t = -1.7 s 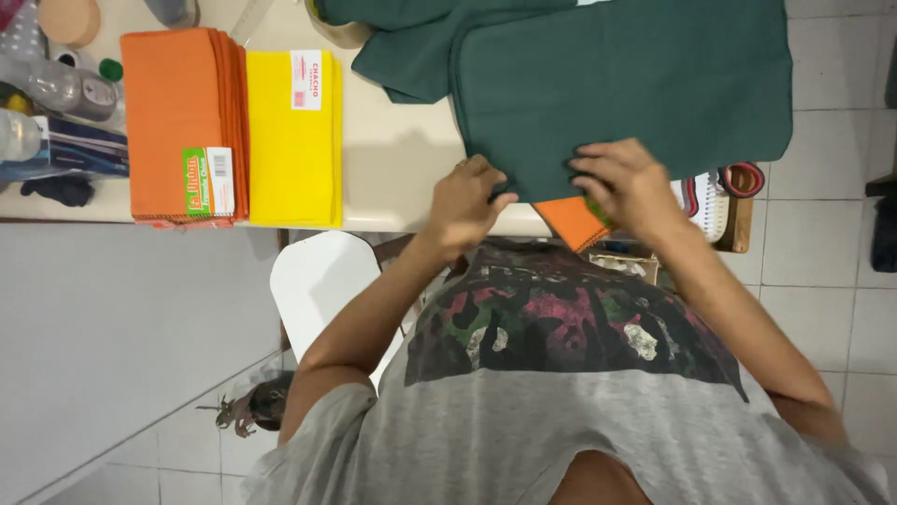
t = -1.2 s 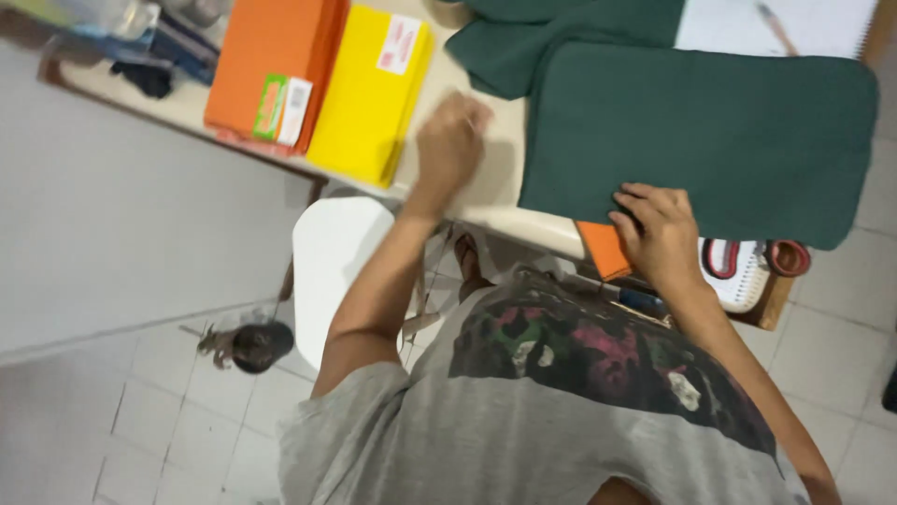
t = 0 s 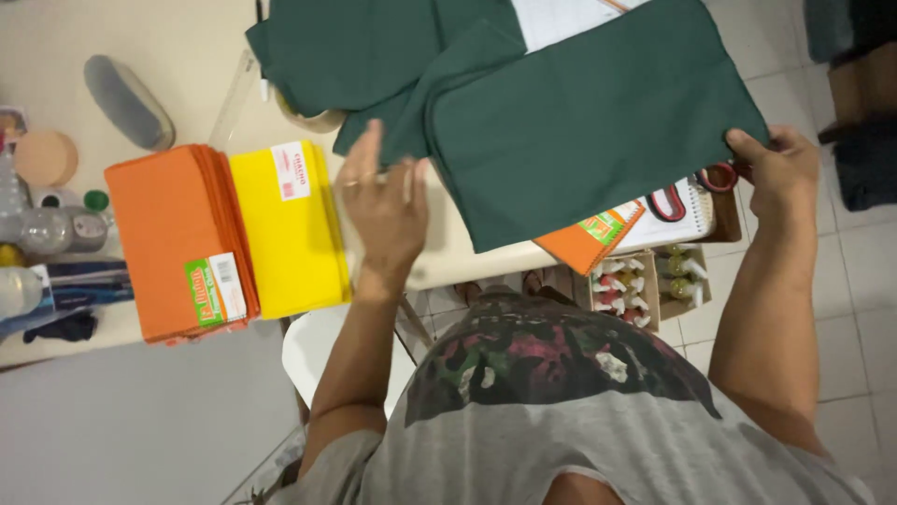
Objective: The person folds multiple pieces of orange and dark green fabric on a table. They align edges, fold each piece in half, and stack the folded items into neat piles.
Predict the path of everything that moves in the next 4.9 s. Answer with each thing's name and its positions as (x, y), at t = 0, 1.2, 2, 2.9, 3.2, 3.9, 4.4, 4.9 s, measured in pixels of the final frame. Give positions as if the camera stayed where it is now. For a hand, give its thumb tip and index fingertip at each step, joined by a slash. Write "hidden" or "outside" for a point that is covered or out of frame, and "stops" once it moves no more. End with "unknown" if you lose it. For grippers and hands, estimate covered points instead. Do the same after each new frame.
dark green cloth: (589, 123) (555, 128) (550, 129) (502, 146) (498, 151) (501, 146) (562, 134) (563, 131)
left hand: (415, 159)/(408, 155) (562, 90)/(543, 56) (607, 165)/(601, 125) (471, 149)/(467, 135) (472, 161)/(454, 142) (525, 179)/(518, 141) (551, 134)/(534, 111) (556, 66)/(539, 68)
right hand: (736, 130)/(756, 132) (639, 193)/(620, 170) (666, 163)/(669, 151) (494, 246)/(495, 220) (511, 253)/(509, 197) (541, 220)/(561, 169) (604, 199)/(618, 172) (614, 202)/(614, 190)

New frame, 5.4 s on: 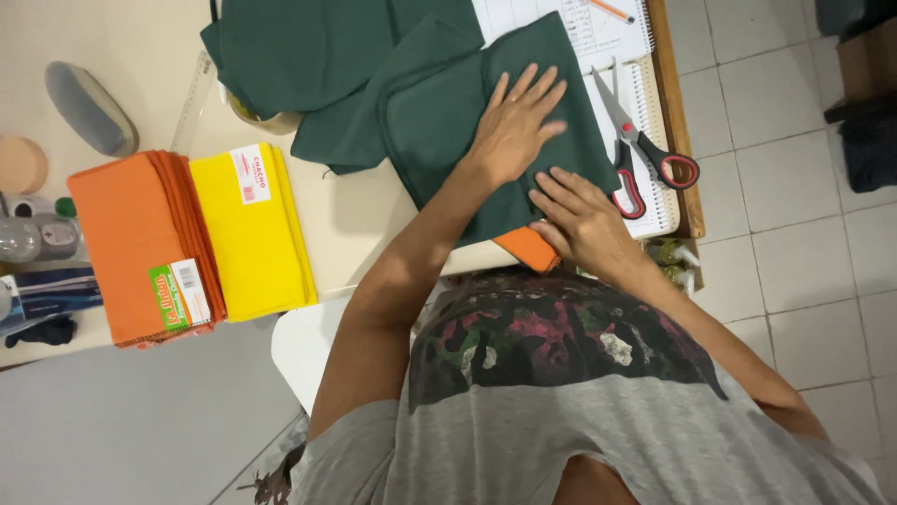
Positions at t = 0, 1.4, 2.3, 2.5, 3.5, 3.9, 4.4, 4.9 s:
dark green cloth: (502, 129) (452, 159) (463, 140) (478, 134) (252, 230) (248, 233) (264, 233) (256, 236)
left hand: (562, 118)/(567, 78) (443, 177)/(433, 157) (450, 172)/(420, 154) (459, 187)/(444, 145) (233, 316)/(228, 319) (224, 316)/(235, 335) (236, 318)/(252, 328) (270, 263)/(239, 241)
right hand: (533, 225)/(532, 193) (453, 164)/(442, 125) (473, 132)/(457, 101) (487, 105)/(478, 80) (230, 166)/(222, 154) (232, 169)/(219, 150) (251, 173)/(226, 152) (216, 225)/(182, 206)

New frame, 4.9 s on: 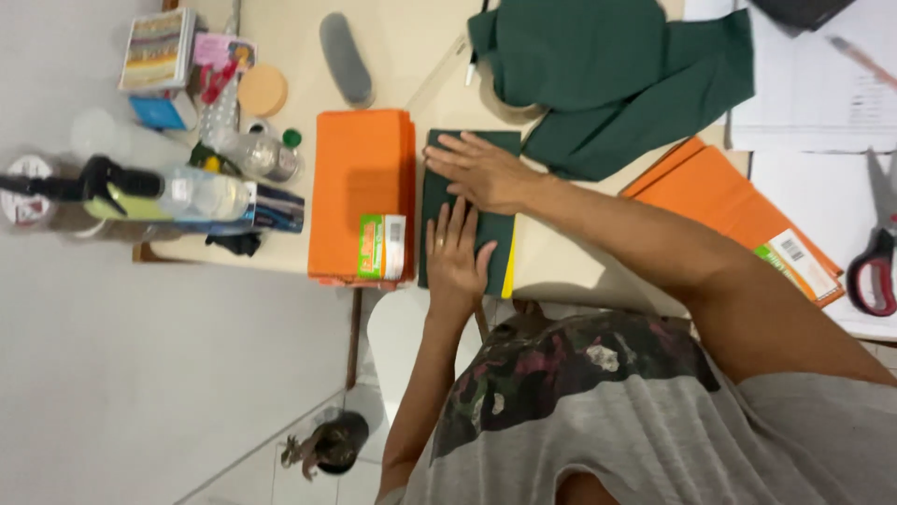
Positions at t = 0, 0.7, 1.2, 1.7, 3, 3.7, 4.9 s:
dark green cloth: (577, 49) (571, 57) (666, 135) (734, 211) (749, 233) (750, 226) (758, 231)
left hand: (497, 240)/(475, 211) (501, 212)/(483, 184) (661, 238)/(702, 187) (646, 254)/(617, 247) (610, 209)/(608, 209) (524, 185)/(534, 174) (612, 185)/(605, 170)
right hand: (446, 190)/(425, 163) (607, 42)/(581, 28) (788, 253)/(746, 201) outside outside outside outside

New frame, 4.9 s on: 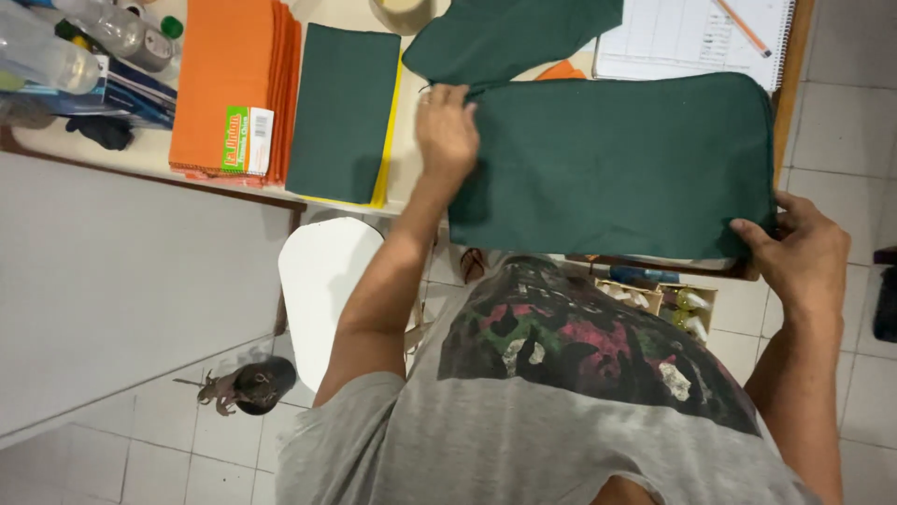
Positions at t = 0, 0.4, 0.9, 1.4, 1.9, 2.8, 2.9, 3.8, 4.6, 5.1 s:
dark green cloth: (614, 168) (611, 168) (612, 170) (577, 154) (571, 156) (562, 154) (562, 149) (588, 162) (588, 160) (550, 157)
left hand: (476, 104)/(472, 89) (480, 96)/(474, 93) (471, 86)/(463, 87) (613, 91)/(619, 119) (612, 99)/(605, 71) (646, 145)/(663, 100) (637, 131)/(653, 92) (572, 212)/(559, 219) (504, 124)/(513, 96) (482, 129)/(478, 135)
right hand: (735, 224)/(774, 193) (736, 223)/(772, 191) (738, 229)/(774, 202) (647, 237)/(629, 208) (668, 249)/(664, 217) (623, 259)/(616, 233) (625, 259)/(615, 233) (618, 125)/(598, 108) (603, 159)/(587, 123) (602, 163)/(608, 149)

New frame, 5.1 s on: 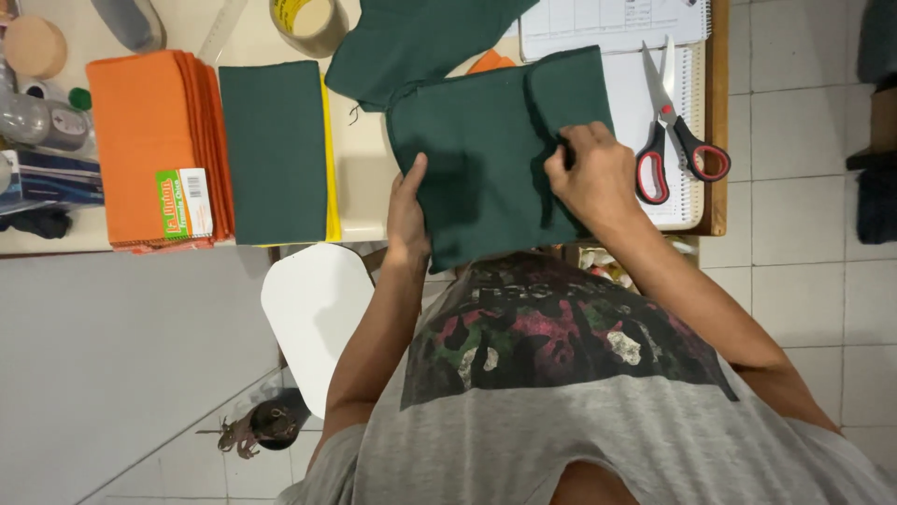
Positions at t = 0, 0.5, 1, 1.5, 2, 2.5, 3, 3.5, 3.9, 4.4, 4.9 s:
dark green cloth: (502, 157) (498, 158) (546, 150) (569, 149) (562, 149) (556, 147) (551, 143) (304, 102) (254, 158) (134, 169) (239, 142)
left hand: (424, 146)/(424, 148) (412, 142)/(434, 151) (524, 113)/(512, 95) (563, 65)/(569, 20) (597, 123)/(618, 82) (570, 79)/(588, 42) (519, 229)/(543, 149) (320, 232)/(317, 232) (243, 246)/(240, 265) (115, 179)/(26, 175) (231, 240)/(230, 259)
right hand: (557, 152)/(559, 136) (527, 163)/(527, 146) (542, 157)/(533, 124) (584, 157)/(587, 117) (595, 159)/(612, 119) (566, 243)/(582, 190) (617, 223)/(577, 192) outside (270, 75)/(254, 54) (141, 140)/(89, 105) (221, 58)/(239, 45)

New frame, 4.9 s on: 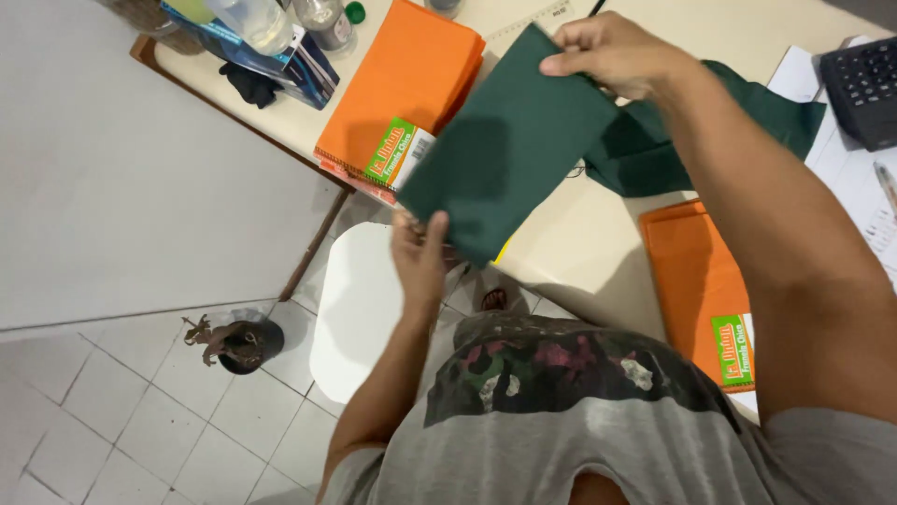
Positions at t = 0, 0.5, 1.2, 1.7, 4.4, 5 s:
dark green cloth: (505, 144) (497, 155) (494, 158) (497, 159) (748, 407) (748, 407)
dark green cloth: (708, 133) (708, 133) (708, 133) (708, 133) outside outside
left hand: (437, 215)/(420, 228) (461, 221)/(442, 222) (479, 211)/(463, 217) (529, 222)/(485, 154) outside outside/(859, 180)
right hand: (542, 74)/(563, 74) (508, 79)/(511, 72) (480, 108)/(481, 85) (474, 144)/(481, 88) unknown

